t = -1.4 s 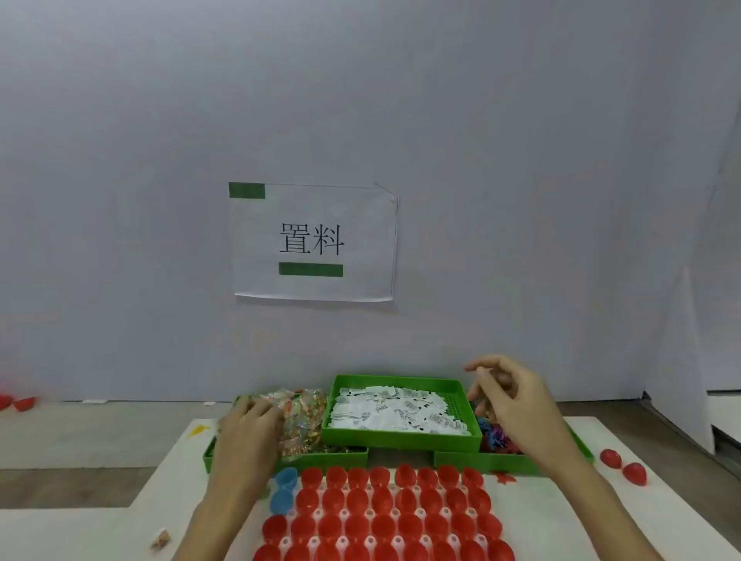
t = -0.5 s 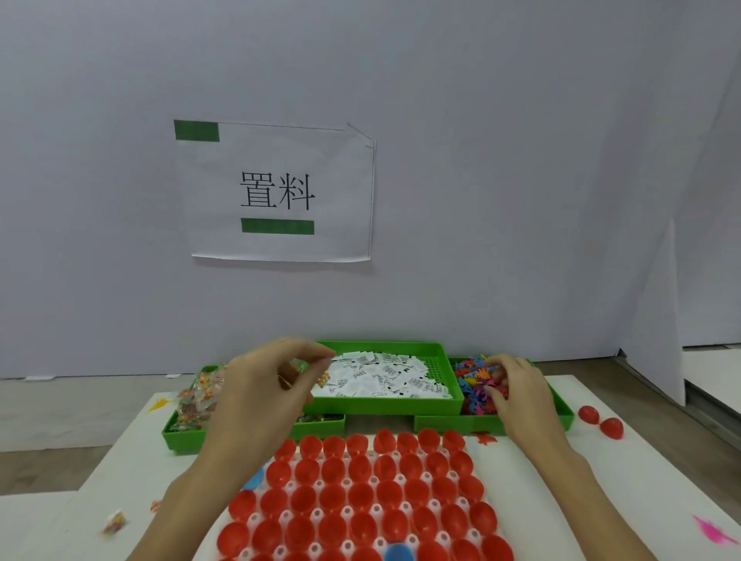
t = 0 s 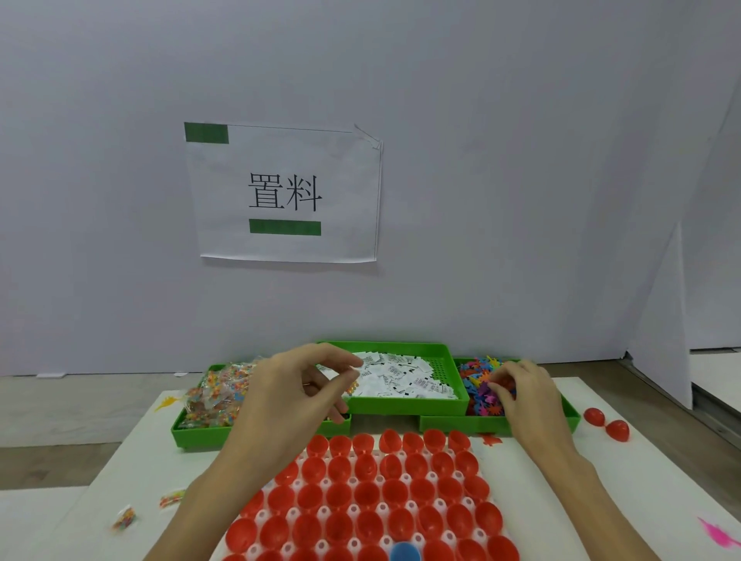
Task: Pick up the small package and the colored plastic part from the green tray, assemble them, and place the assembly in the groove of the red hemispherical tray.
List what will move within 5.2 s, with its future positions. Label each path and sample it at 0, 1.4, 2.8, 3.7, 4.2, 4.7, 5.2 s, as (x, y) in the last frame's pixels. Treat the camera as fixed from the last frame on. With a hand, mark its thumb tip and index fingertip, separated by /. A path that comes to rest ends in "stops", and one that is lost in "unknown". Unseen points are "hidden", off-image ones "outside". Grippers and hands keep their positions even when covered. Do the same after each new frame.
small clear candy packet: (351, 385) (389, 387) (325, 389) (326, 395) (325, 395) (338, 399) (334, 392)
pink plastic part: hidden (382, 370) (323, 371) (326, 378) (324, 379) (338, 381) (336, 380)
left hand: (350, 374)/(359, 365) (383, 379)/(381, 363) (326, 380)/(327, 369) (329, 387)/(330, 376) (327, 388)/(329, 377) (341, 391)/(344, 381) (336, 383)/(344, 371)
right hand: (491, 386)/(493, 383) (384, 368)/(383, 365) (380, 382)/(379, 383) (393, 376)/(388, 378) (395, 372)/(395, 371) (351, 380)/(343, 376) (338, 390)/(334, 383)

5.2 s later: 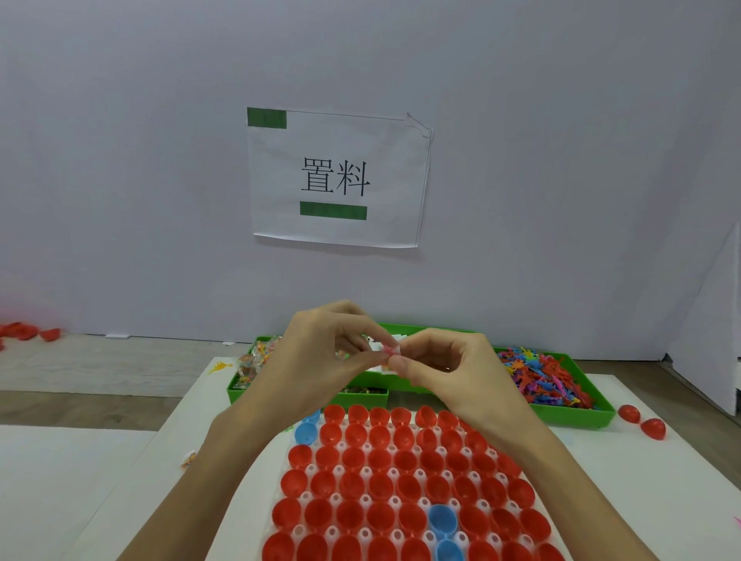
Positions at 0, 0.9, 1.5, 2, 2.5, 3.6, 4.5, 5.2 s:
small clear candy packet: (388, 361) (304, 421) (308, 419) (311, 417) (311, 406) (306, 408) hidden hidden
pink plastic part: (390, 350) (305, 415) (309, 414) (312, 414) (318, 401) hidden hidden (312, 411)
folded white paper slip: (390, 354) hidden hidden hidden (312, 401) hidden hidden hidden
left hand: (390, 353)/(397, 342) (305, 423)/(298, 409) (306, 429)/(306, 424) (309, 419)/(307, 397) (304, 435)/(303, 390) (315, 441)/(312, 447) (307, 419)/(309, 417) (313, 425)/(309, 406)
right hand: (392, 359)/(387, 354) (304, 421)/(309, 416) (306, 424)/(305, 420) (312, 416)/(312, 415) (322, 402)/(319, 402) (319, 406)/(321, 409) (312, 408)/(313, 407) (315, 402)/(316, 398)

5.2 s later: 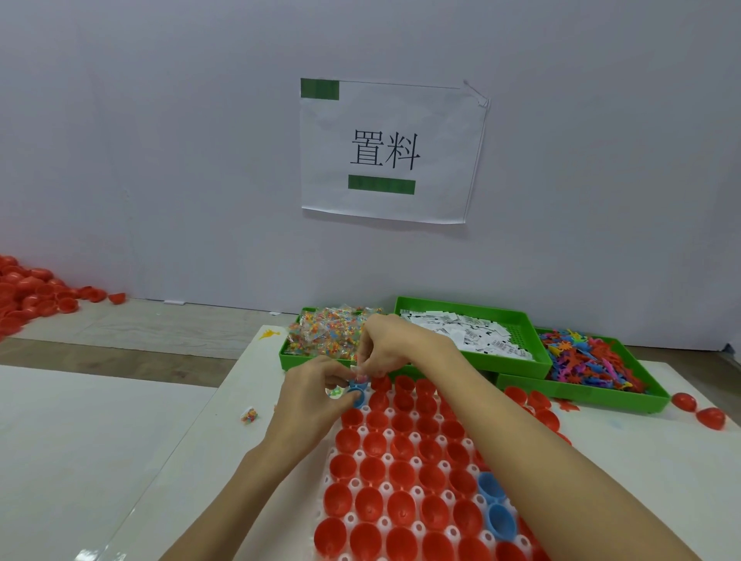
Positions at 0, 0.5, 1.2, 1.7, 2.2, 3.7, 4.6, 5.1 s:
red plastic part: hidden hidden hidden hidden hidden (509, 320) (409, 382) (387, 377)
left hand: (361, 391)/(358, 373) (363, 387)/(363, 367) (357, 346)/(369, 340) (356, 367)/(361, 364) (359, 358)/(361, 358) (398, 390)/(399, 373) (407, 398)/(407, 367) (392, 387)/(392, 364)
right hand: (363, 370)/(363, 366) (364, 369)/(364, 367) (483, 346)/(471, 353) (517, 337)/(505, 336) (532, 343)/(508, 338) (506, 323)/(511, 317) (430, 367)/(416, 360) (452, 337)/(459, 331)

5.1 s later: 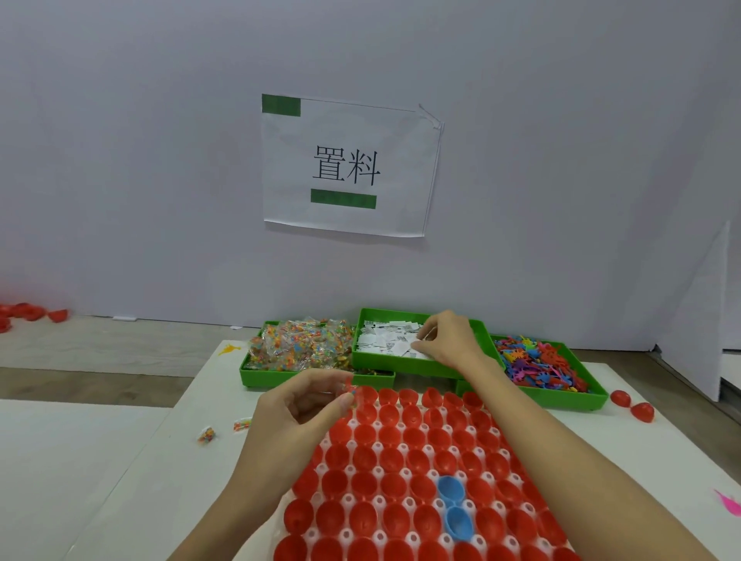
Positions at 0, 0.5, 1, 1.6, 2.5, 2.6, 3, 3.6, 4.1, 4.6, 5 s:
small clear candy packet: (350, 393) (357, 399) (372, 401) (341, 386) (362, 371) (357, 377) (345, 387) (343, 387) (340, 390) stops
red plastic part: (348, 387) (354, 390) hidden hidden (360, 372) (355, 378) (342, 390) (340, 390) stops
folded white paper slip: hidden (393, 344) (373, 396) (341, 382) (366, 365) (359, 371) (348, 382) (345, 381) hidden hidden hidden
left hand: (354, 397)/(354, 374) (356, 398)/(357, 373) (375, 409)/(375, 385) (349, 392)/(342, 379) (364, 409)/(358, 422) (363, 413)/(361, 422) (355, 412)/(353, 419) (356, 417)/(352, 424) (347, 429)/(346, 429) (333, 449)/(344, 435) (347, 428)/(347, 435)
right hand: (415, 345)/(421, 339) (395, 340)/(396, 337) (379, 394)/(377, 394) (345, 389)/(342, 379) (361, 377)/(367, 369) (356, 383)/(362, 373) (343, 388)/(349, 380) (344, 385)/(348, 379) (340, 394)/(344, 384) (337, 391)/(344, 386) (339, 393)/(347, 378)

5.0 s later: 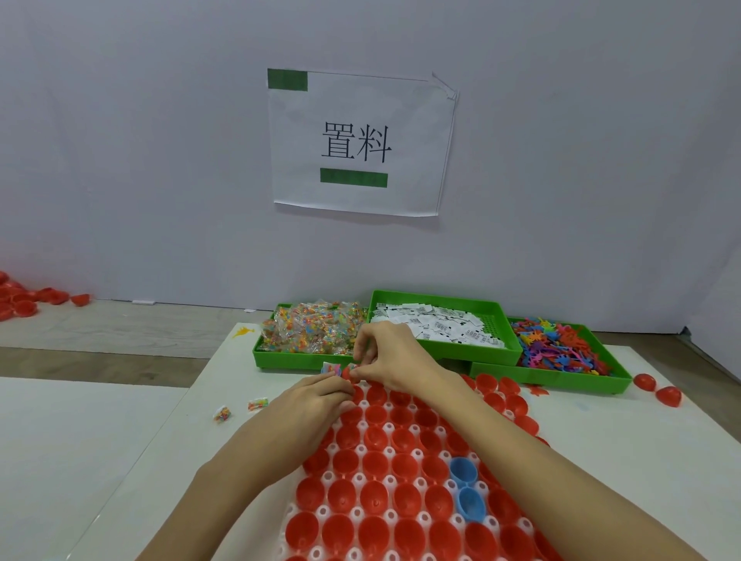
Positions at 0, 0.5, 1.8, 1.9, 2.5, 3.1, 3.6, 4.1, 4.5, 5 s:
small clear candy packet: (348, 374) hidden hidden hidden (353, 372) (364, 367) stops
small clear candy packet: hidden hidden hidden hidden hidden hidden hidden hidden (335, 321) (356, 375)
left hand: (358, 409)/(357, 416) (345, 426)/(355, 414) (361, 399)/(361, 410) (362, 396)/(360, 411) (354, 404)/(355, 408) (331, 384)/(327, 368) (338, 373)/(336, 377) (333, 346)/(337, 340) (331, 336)/(329, 331) (365, 385)/(348, 379)
right hand: (350, 374)/(358, 360) (358, 371)/(355, 354) (350, 366)/(347, 365) (348, 365)/(347, 363) (354, 366)/(353, 363) (502, 360)/(487, 361) (529, 367)/(517, 360) (517, 337)/(505, 336) (479, 330)/(481, 317) (472, 329)/(476, 333)

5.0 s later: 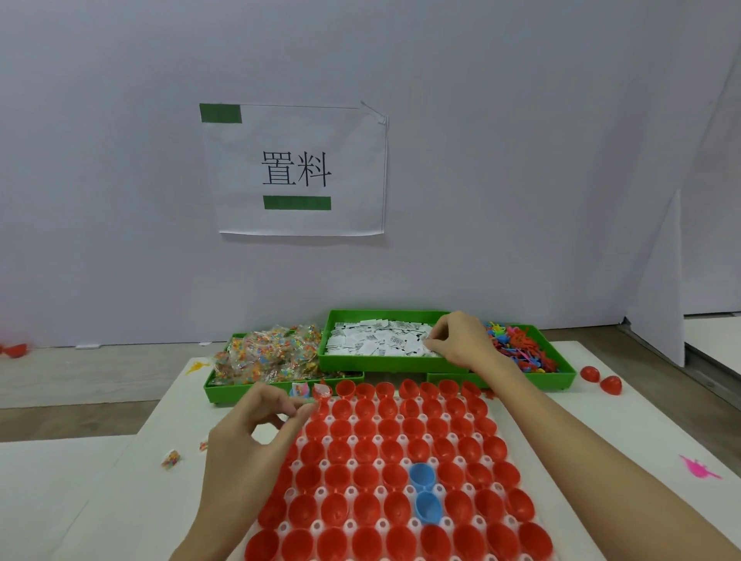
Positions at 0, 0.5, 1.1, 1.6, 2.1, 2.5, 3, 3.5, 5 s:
small clear candy packet: (301, 403) (314, 402) (339, 411) (327, 415) (326, 415) (321, 413) (315, 407) (323, 409) (345, 376)
folded white paper slip: hidden (435, 333) (340, 405) (322, 409) (322, 409) (317, 408) (311, 404) (318, 405) (346, 371)
purple plastic part: hidden hidden hidden hidden hidden (496, 342) (483, 333) (324, 393) hidden
left hand: (311, 411)/(292, 408) (313, 411)/(304, 395) (336, 427)/(338, 412) (326, 424)/(326, 397) (325, 423)/(327, 402) (322, 423)/(324, 403) (318, 416)/(316, 391) (320, 415)/(315, 403) (327, 438)/(350, 431)
right hand: (425, 340)/(430, 344) (431, 335)/(433, 331) (347, 417)/(344, 405) (459, 343)/(447, 335) (491, 358)/(494, 347) (496, 341)/(499, 339) (487, 336)/(484, 326) (329, 400)/(327, 391) (347, 378)/(352, 371)

